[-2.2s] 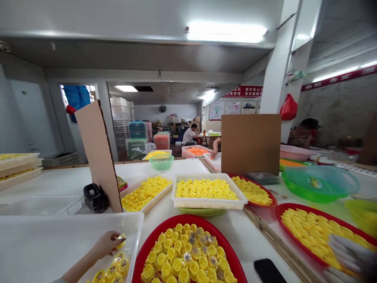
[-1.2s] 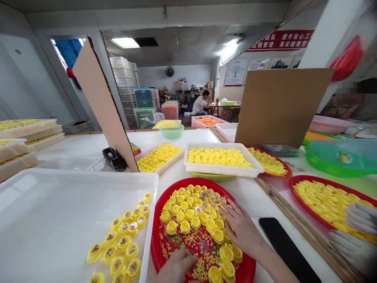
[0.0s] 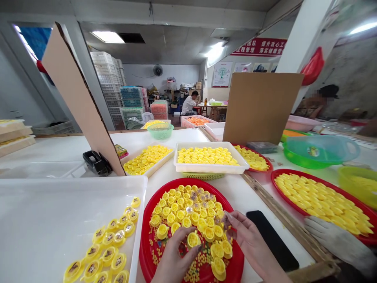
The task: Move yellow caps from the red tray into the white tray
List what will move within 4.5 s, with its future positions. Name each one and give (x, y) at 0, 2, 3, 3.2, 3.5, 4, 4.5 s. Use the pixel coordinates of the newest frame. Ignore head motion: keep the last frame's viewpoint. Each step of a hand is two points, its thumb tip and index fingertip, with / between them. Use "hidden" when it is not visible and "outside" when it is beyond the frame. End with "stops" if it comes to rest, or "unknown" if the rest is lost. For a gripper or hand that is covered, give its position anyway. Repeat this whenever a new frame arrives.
yellow plastic cap: (194, 240) (182, 237) (164, 243) (165, 243) (172, 244) (157, 237) (162, 239)
left hand: (200, 244)/(196, 231) (179, 224)/(184, 224) (160, 233)/(167, 229) (161, 234)/(167, 230) (166, 235)/(176, 231) (152, 231)/(160, 228) (155, 231)/(163, 229)
right hand: (230, 215)/(229, 218) (235, 250)/(236, 249) (187, 279)/(190, 279) (187, 261)/(190, 269) (174, 235)/(179, 241) outside/(197, 262) (192, 252)/(193, 254)

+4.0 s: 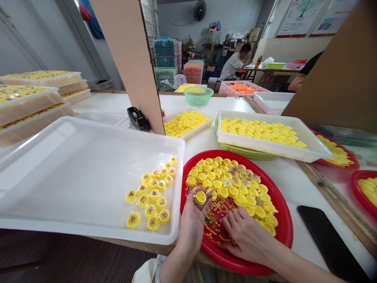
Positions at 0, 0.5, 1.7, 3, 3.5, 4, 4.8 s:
yellow plastic cap: (200, 197) (204, 201) (206, 200) (236, 215) (234, 213) (241, 219) (247, 219)
left hand: (194, 190)/(200, 190) (197, 191)/(203, 191) (197, 192)/(205, 190) (231, 207)/(234, 204) (227, 204)/(232, 201) (236, 207)/(242, 206) (259, 226)/(242, 198)
right hand: (220, 239)/(230, 228) (225, 218)/(225, 219) (228, 227)/(226, 227) (251, 202)/(240, 182) (253, 220)/(245, 205) (265, 228)/(264, 214) (253, 228)/(261, 213)

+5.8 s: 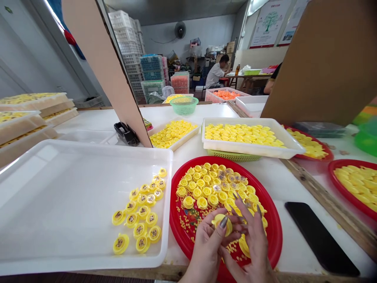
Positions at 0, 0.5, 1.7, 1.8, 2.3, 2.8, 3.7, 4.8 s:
yellow plastic cap: (222, 225) (222, 227) (132, 197) (128, 195) stops
yellow plastic cap: hidden hidden hidden hidden (247, 245) (240, 240) (205, 217) (202, 216)
left hand: (227, 221)/(228, 210) (228, 221)/(226, 211) (143, 186)/(137, 177) (168, 198)/(167, 186) (250, 254)/(241, 236) (237, 248)/(238, 235) (208, 222)/(205, 213) (206, 221)/(202, 212)
right hand: (228, 239)/(255, 211) (229, 235)/(235, 211) (232, 220)/(232, 222) (239, 222)/(243, 226) (281, 223)/(274, 219) (260, 230)/(250, 228) (263, 223)/(262, 222) (223, 228)/(222, 213)

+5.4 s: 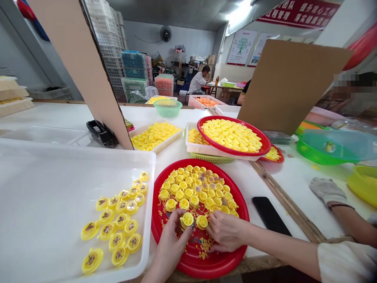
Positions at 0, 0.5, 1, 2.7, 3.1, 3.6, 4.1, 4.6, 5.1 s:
yellow plastic cap: (187, 220) (194, 225) (198, 233) hidden (201, 224) (204, 230) (204, 223) (202, 222) (158, 221)
left hand: (190, 224)/(187, 215) (196, 231)/(194, 220) (199, 241)/(203, 230) unknown
right hand: (209, 249)/(212, 231) (214, 231)/(213, 232) (205, 235)/(209, 236) (217, 207)/(215, 190) (212, 223)/(207, 211) (231, 233)/(240, 221) (211, 229)/(215, 212) (215, 229)/(225, 206) unknown

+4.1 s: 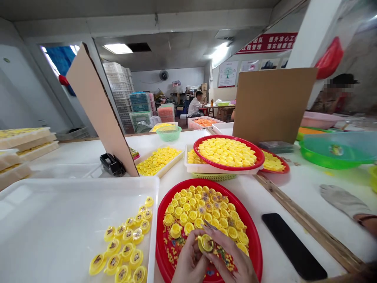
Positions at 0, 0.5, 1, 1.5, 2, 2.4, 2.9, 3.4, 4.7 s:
yellow plastic cap: (206, 243) (204, 242) (163, 244) (126, 246) (93, 247) (98, 243) (103, 238) stops
yellow plastic cap: (207, 241) (207, 241) (207, 241) (207, 241) (207, 241) (207, 241) (206, 249) (202, 245) (201, 233)
left hand: (215, 249)/(210, 235) (211, 242)/(212, 241) unknown
right hand: (214, 250)/(213, 229) (217, 249)/(220, 221) unknown

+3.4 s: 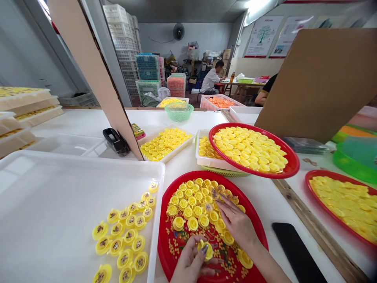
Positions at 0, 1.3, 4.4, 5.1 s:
yellow plastic cap: (205, 250) (210, 248) (127, 199) (127, 199)
left hand: (206, 246)/(205, 243) (206, 253)/(213, 237) unknown
right hand: (223, 210)/(214, 203) (218, 259)/(215, 246) (215, 258)/(208, 246) (242, 248)/(241, 236)

